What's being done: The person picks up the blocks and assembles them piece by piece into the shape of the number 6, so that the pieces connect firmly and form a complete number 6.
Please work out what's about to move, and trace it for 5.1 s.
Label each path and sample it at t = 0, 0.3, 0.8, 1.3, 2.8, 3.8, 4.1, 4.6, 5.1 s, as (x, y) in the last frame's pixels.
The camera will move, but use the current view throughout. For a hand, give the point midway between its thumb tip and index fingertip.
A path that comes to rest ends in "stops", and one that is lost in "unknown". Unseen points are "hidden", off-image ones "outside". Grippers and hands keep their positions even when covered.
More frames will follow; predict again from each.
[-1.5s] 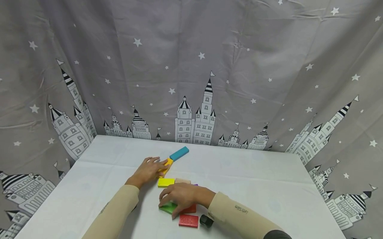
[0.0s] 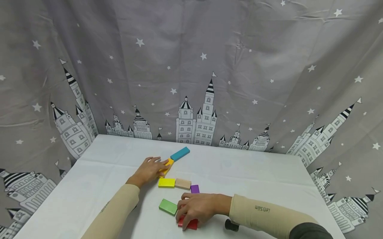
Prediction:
red block: (188, 223) (184, 223) (166, 212) (158, 201) (155, 197) stops
right hand: (181, 227) (176, 227) (156, 214) (148, 202) (144, 200) (145, 201) (149, 201) (156, 207) (158, 210)

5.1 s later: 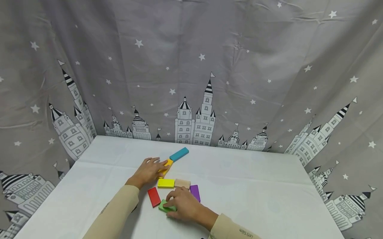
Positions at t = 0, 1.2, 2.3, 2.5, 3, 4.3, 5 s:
red block: (154, 197) (154, 197) (155, 197) (155, 197) (153, 195) (151, 188) (151, 187)

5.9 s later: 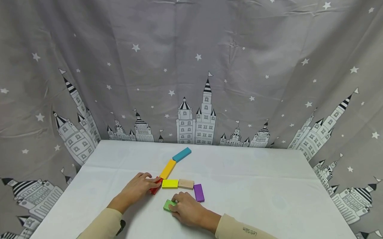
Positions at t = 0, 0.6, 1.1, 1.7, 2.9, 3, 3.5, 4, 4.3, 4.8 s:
green block: (169, 206) (169, 206) (169, 206) (169, 206) (172, 208) (171, 209) (159, 208) (152, 207) (149, 206) (149, 204)
left hand: (148, 187) (148, 187) (151, 186) (155, 182) (156, 180) stops
right hand: (163, 211) (162, 210) (163, 210) (163, 210) (165, 211) (164, 212) (153, 213) (145, 212) (143, 211) (140, 209)

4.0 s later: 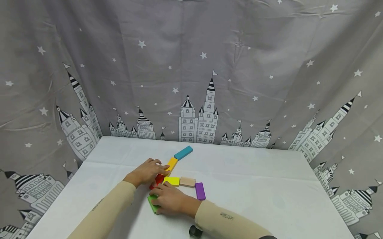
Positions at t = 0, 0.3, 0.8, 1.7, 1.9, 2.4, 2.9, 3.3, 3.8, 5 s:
salmon-orange block: hidden hidden (192, 204) (192, 204) (192, 204) (192, 204) (189, 205) (184, 206) (169, 210) (159, 212)
right hand: (147, 209) (144, 208) (142, 206) (148, 205) (161, 202) (178, 208) (180, 211) (175, 213) (160, 216) (150, 217)

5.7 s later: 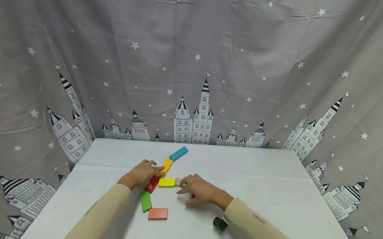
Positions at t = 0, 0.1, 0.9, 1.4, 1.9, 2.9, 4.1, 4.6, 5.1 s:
purple block: (196, 189) (196, 189) (196, 192) (196, 195) (191, 201) (178, 208) stops
right hand: (173, 199) (178, 196) (187, 196) (186, 198) (180, 204) (167, 211) (175, 189) stops

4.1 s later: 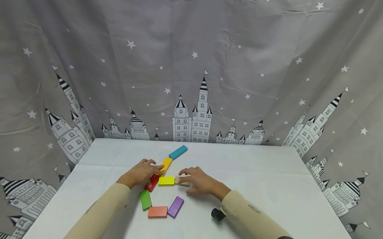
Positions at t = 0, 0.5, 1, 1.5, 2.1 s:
natural wood block: (182, 181) (180, 181) (182, 183) (182, 186) (181, 189)

